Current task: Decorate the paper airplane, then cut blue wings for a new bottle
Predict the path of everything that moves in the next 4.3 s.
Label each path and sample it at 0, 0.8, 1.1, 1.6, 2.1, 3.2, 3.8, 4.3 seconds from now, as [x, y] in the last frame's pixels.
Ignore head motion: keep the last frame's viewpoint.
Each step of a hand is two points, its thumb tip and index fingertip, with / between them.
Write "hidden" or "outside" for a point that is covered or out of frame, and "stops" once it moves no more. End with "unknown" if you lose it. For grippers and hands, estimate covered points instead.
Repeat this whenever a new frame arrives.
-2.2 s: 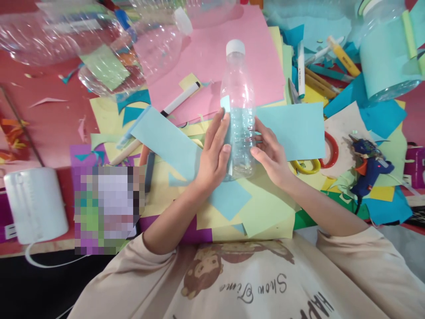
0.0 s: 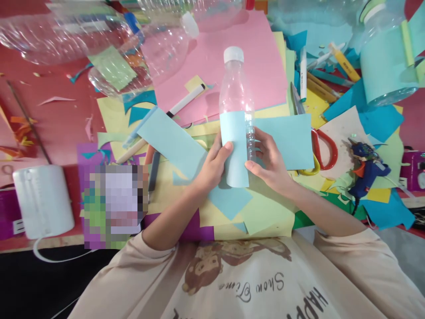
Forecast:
light blue paper strip: hidden [233, 148] [233, 148] [229, 146] [227, 155] [230, 157] stops

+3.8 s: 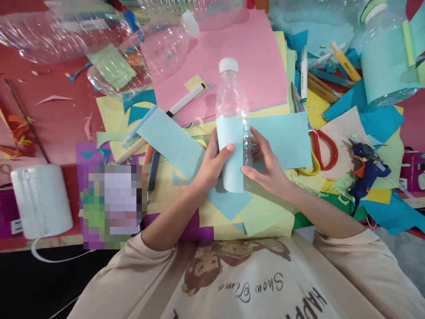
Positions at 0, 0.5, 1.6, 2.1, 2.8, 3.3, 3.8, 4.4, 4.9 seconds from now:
clear plastic bottle with white cap: [232, 124] [233, 124] [232, 122] [229, 119] [228, 116] [221, 118] [223, 118] [224, 121] [226, 122]
light blue paper strip: [232, 155] [232, 156] [230, 146] [230, 152] [238, 147] [233, 148] stops
left hand: [231, 143]/[231, 126] [233, 144]/[231, 125] [235, 148]/[232, 129] [222, 141]/[230, 134] [222, 140]/[232, 130] [216, 140]/[221, 131] [220, 141]/[220, 124] [219, 138]/[222, 127] [217, 137]/[227, 131]
right hand: [240, 168]/[248, 127] [245, 168]/[247, 126] [242, 168]/[252, 124] [244, 168]/[238, 140] [244, 169]/[242, 133] [245, 165]/[233, 137] stops

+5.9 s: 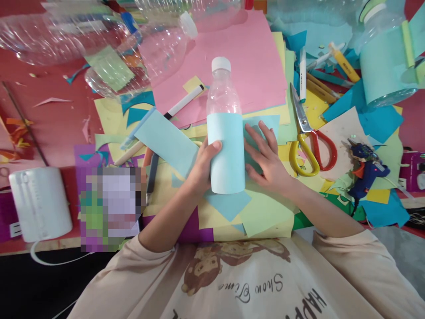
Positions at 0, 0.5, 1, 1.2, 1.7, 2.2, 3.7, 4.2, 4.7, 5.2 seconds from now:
clear plastic bottle with white cap: [224, 126] [221, 122] [221, 122] [229, 128] [235, 133] [234, 132] [222, 119] [217, 111] [216, 112] [225, 117]
light blue paper strip: [232, 152] [232, 149] [235, 150] [239, 155] [241, 163] [240, 161] [229, 152] [230, 143] [228, 144] [235, 151]
left hand: [218, 140]/[226, 134] [217, 139]/[221, 135] [222, 138]/[218, 127] [230, 143]/[225, 131] [238, 150]/[230, 129] [235, 149]/[230, 132] [209, 138]/[223, 135] [217, 143]/[232, 136] [218, 141]/[222, 134] [224, 145]/[228, 137]
right hand: [246, 164]/[235, 141] [253, 153]/[252, 128] [267, 137]/[284, 153] [263, 146]/[280, 161] [257, 156]/[268, 170] [259, 156]/[273, 169] [239, 179]/[245, 135] [248, 166]/[240, 132] [246, 160]/[241, 138] [258, 136]/[256, 127]

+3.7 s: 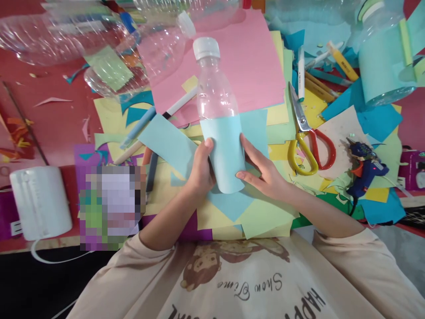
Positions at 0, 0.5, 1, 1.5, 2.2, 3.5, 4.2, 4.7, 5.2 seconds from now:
clear plastic bottle with white cap: [220, 118] [215, 110] [214, 111] [223, 116] [233, 121] [222, 124] [223, 127] [223, 138] [224, 138]
light blue paper strip: [228, 151] [228, 142] [227, 143] [234, 150] [236, 151] [232, 154] [229, 159] [228, 167] [229, 167]
dark blue hot glue gun: [365, 167] [365, 167] [365, 167] [365, 167] [365, 167] [378, 167] [394, 171] [315, 158] [295, 148]
left hand: [207, 137]/[222, 134] [215, 141]/[230, 135] [216, 140]/[221, 134] [222, 144]/[226, 136] [234, 153]/[234, 141] [230, 149]/[234, 142] [230, 149]/[227, 143] [230, 157]/[225, 148] [231, 159]/[227, 147]
right hand: [237, 177]/[243, 133] [246, 165]/[238, 131] [244, 158]/[240, 137] [257, 135]/[254, 126] [254, 152]/[249, 124] [361, 172]/[370, 178] [361, 177]/[368, 175] [299, 163]/[296, 168] [280, 152]/[282, 159]

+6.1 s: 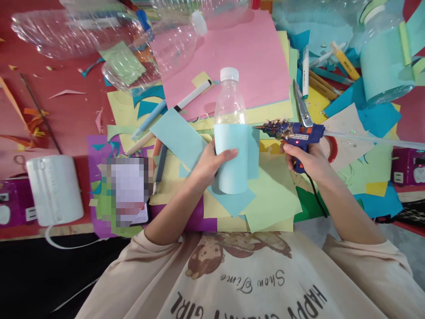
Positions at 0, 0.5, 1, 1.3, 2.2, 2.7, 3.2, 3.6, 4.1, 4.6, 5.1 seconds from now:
clear plastic bottle with white cap: [231, 131] [230, 131] [225, 126] [222, 123] [212, 118] [212, 118] [214, 118] [217, 120] [221, 124] [225, 125] [219, 121]
light blue paper strip: [235, 159] [234, 159] [232, 156] [230, 152] [223, 144] [224, 145] [225, 146] [227, 149] [230, 153] [233, 157] [229, 152]
dark blue hot glue gun: [296, 137] [292, 145] [289, 150] [288, 154] [285, 171] [287, 172] [289, 168] [293, 159] [299, 145] [303, 136] [325, 143]
left hand: [238, 149]/[233, 141] [237, 149]/[233, 141] [230, 147]/[231, 141] [225, 144]/[226, 139] [214, 137]/[217, 132] [215, 137]/[217, 133] [217, 139]/[219, 135] [220, 142]/[224, 136] [227, 145]/[229, 139] [232, 150]/[232, 141] [222, 147]/[226, 140]
right hand: [282, 146]/[285, 154] [278, 154]/[284, 162] [276, 161]/[281, 167] [275, 164]/[281, 171] [275, 181]/[281, 189] [275, 181]/[280, 187] [276, 176]/[283, 186] [277, 167]/[287, 178] [280, 153]/[286, 163] [281, 144]/[288, 152] [314, 146]/[313, 145]

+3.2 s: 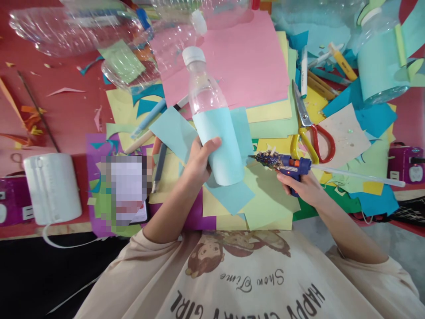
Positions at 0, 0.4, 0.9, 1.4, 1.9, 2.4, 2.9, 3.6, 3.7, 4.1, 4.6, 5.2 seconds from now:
clear plastic bottle with white cap: [214, 117] [217, 119] [221, 122] [225, 124] [219, 119] [221, 122] [223, 123] [221, 122] [221, 122] [227, 124] [232, 127] [224, 123]
light blue paper strip: [224, 144] [226, 148] [230, 152] [233, 155] [229, 151] [230, 151] [231, 152] [230, 150] [230, 151] [233, 154] [235, 157] [229, 147]
dark blue hot glue gun: [288, 166] [292, 157] [297, 143] [301, 134] [323, 141] [370, 145] [359, 151] stops
left hand: [217, 137]/[219, 134] [220, 140]/[224, 135] [227, 144]/[228, 138] [231, 148]/[232, 140] [221, 145]/[225, 139] [224, 145]/[227, 138] [226, 145]/[227, 140] [222, 141]/[224, 140] [223, 142]/[225, 140] [232, 146]/[234, 139] [240, 150]/[237, 141] [224, 136]/[239, 131]
right hand: [275, 175]/[282, 184] [276, 166]/[286, 177] [279, 152]/[285, 161] [280, 143]/[287, 151] [313, 145]/[311, 145] [374, 145]/[353, 150] [385, 154]/[381, 170] [255, 140]/[263, 154] [255, 142]/[265, 154] [255, 149]/[268, 159] [252, 155]/[264, 162] [257, 144]/[256, 156]

